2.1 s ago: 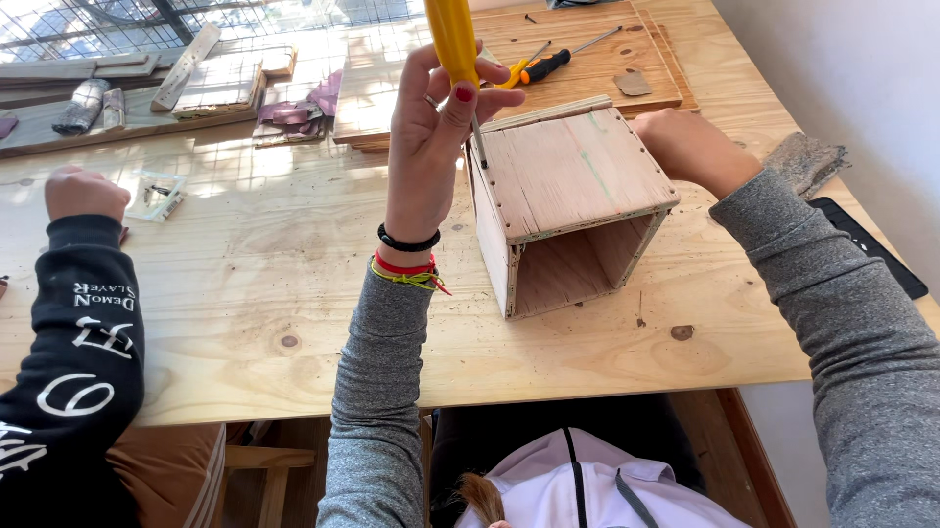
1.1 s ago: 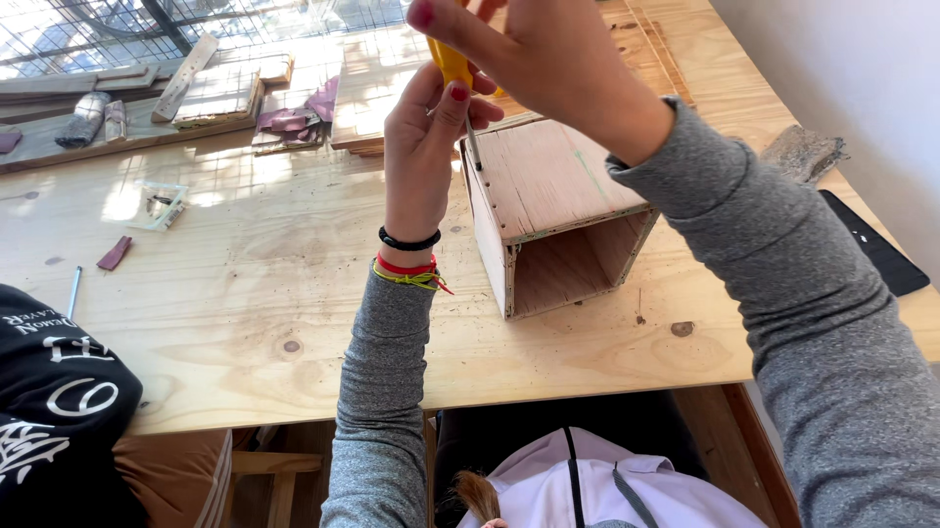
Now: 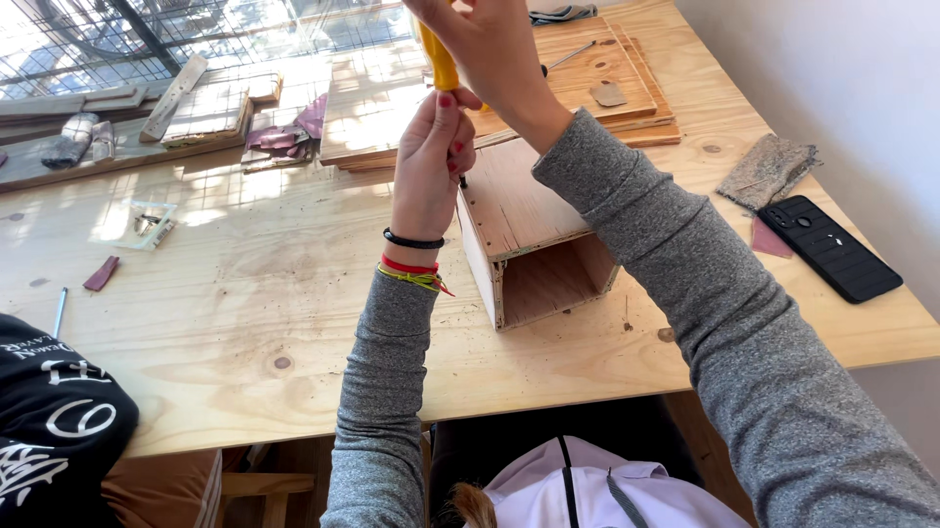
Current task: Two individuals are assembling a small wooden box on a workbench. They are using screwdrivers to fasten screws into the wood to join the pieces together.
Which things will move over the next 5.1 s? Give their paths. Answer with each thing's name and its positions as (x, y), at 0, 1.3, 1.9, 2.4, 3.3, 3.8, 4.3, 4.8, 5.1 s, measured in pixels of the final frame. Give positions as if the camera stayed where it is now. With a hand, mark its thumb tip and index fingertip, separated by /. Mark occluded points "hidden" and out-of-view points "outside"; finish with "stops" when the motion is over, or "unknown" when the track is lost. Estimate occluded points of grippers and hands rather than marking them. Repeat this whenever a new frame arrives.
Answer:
left hand: (443, 95)/(476, 105) (453, 88)/(440, 90) (423, 79)/(464, 75) (453, 85)/(445, 83) (432, 86)/(459, 64) (428, 78)/(458, 66) (442, 86)/(447, 84) (425, 82)/(470, 78) (426, 87)/(468, 90)
right hand: outside outside (442, 1)/(413, 17) (426, 18)/outside (411, 41)/(408, 3) (441, 13)/(405, 36) (432, 24)/(418, 6) (446, 10)/(384, 7) (450, 13)/(382, 9)

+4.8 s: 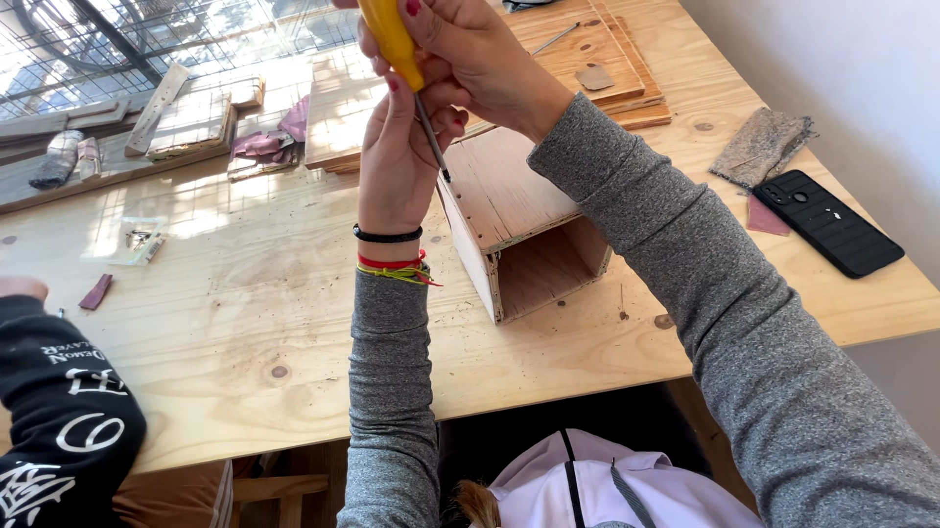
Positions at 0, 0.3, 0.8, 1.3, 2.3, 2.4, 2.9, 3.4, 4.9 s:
left hand: (392, 80)/(439, 73) (394, 86)/(437, 85) (432, 82)/(425, 76) (405, 81)/(421, 51) (420, 81)/(403, 95) (424, 81)/(403, 89) (427, 82)/(397, 95) (413, 82)/(397, 84) (422, 87)/(409, 65)
right hand: (401, 5)/(341, 6) (406, 9)/(340, 8) (390, 20)/outside outside (394, 20)/outside (399, 12)/outside (392, 37)/outside (383, 42)/outside (403, 8)/outside

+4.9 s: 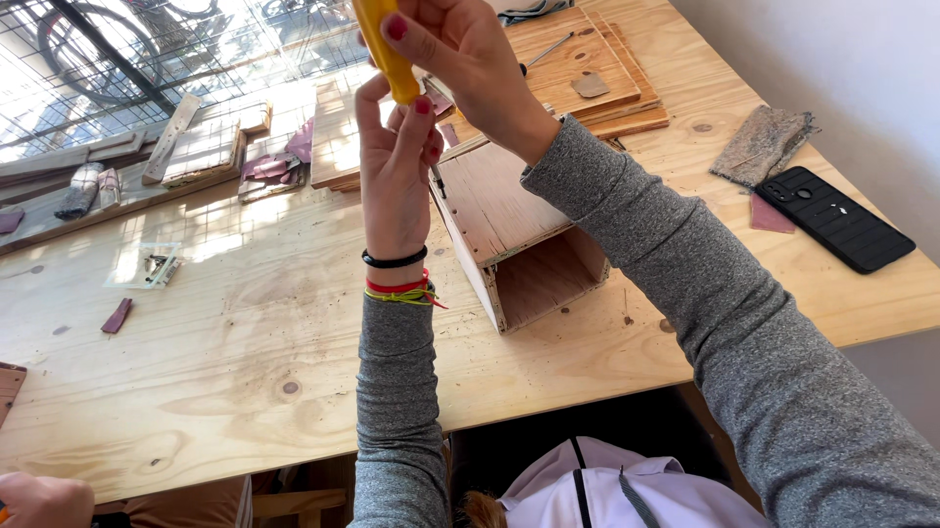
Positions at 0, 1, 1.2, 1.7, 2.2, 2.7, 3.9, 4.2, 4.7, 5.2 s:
large yellow-handled screwdriver: (401, 82) (338, 80) (332, 80) (321, 82) (335, 80) (365, 82) (391, 81) (395, 81) (408, 84) (407, 85)
small dark screw: (441, 186) (443, 194) (438, 194) (439, 189) (414, 127) (418, 59) hidden hidden hidden hidden
left hand: (416, 105)/(404, 85) (344, 106)/(333, 83) (338, 104)/(327, 87) (326, 104)/(315, 76) (341, 105)/(329, 71) (368, 103)/(368, 70) (388, 104)/(396, 69) (391, 104)/(400, 71) (402, 100)/(423, 70) (424, 110)/(427, 97)
right hand: (391, 32)/outside (442, 198)/(436, 195) (440, 191)/(436, 189) (445, 186)/(438, 177) (416, 121)/(417, 116) (420, 55)/(431, 52) (524, 27)/(526, 12) (605, 129)/(586, 133) outside/(467, 21) outside/(394, 33)

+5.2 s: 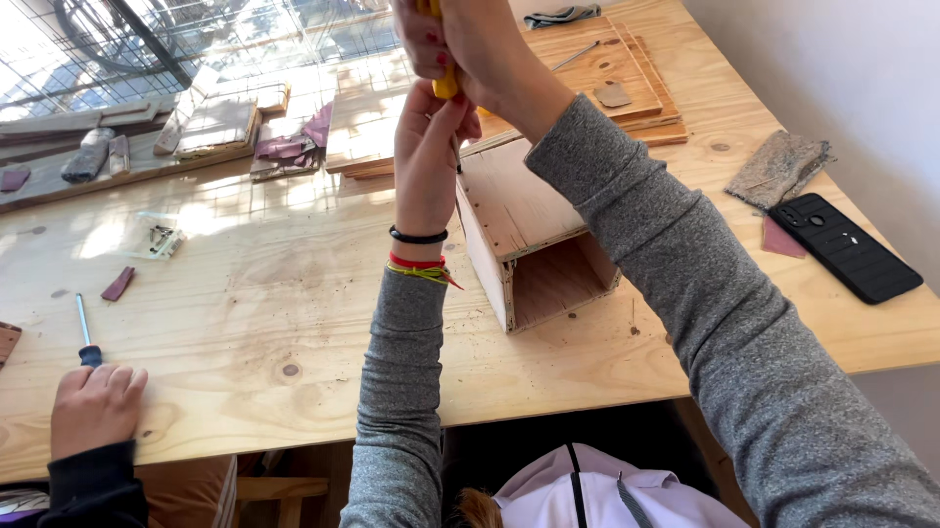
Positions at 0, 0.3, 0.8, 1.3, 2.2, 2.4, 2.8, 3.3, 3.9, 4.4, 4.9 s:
large yellow-handled screwdriver: (444, 78) (433, 66) (434, 71) (428, 72) (426, 73) (423, 72) (426, 71) (442, 69) (433, 58) (424, 61) (440, 54)
left hand: (457, 105)/(461, 92) (423, 91)/(440, 84) (422, 90)/(441, 74) (411, 90)/(430, 70) (438, 96)/(455, 97) (439, 98)/(450, 96) (448, 99)/(448, 96) (463, 104)/(462, 104) (442, 101)/(462, 98) (450, 105)/(444, 100) (461, 111)/(461, 113)
right hand: outside/(437, 25) outside outside outside (390, 28)/outside (418, 13)/(415, 10) (393, 30)/outside (404, 20)/(405, 14) (431, 2)/outside (393, 32)/outside (403, 15)/outside

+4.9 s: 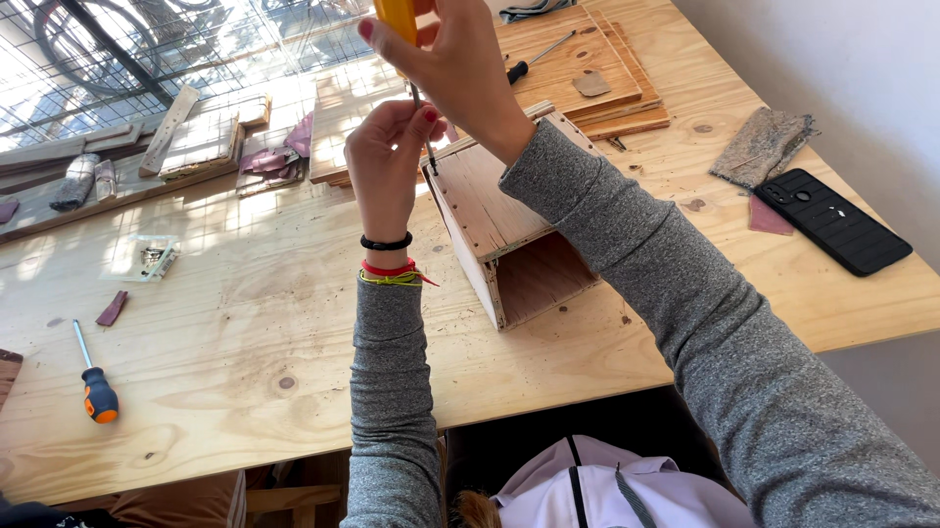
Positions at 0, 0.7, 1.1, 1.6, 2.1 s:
large yellow-handled screwdriver: (404, 53) (425, 62) (411, 58) (405, 61) hidden
left hand: (432, 109)/(432, 111) (432, 112)/(452, 124) (435, 111)/(438, 109) (430, 111)/(440, 113) (433, 168)/(435, 170)
right hand: (361, 16)/outside outside (378, 2)/outside (359, 16)/outside outside/(432, 29)

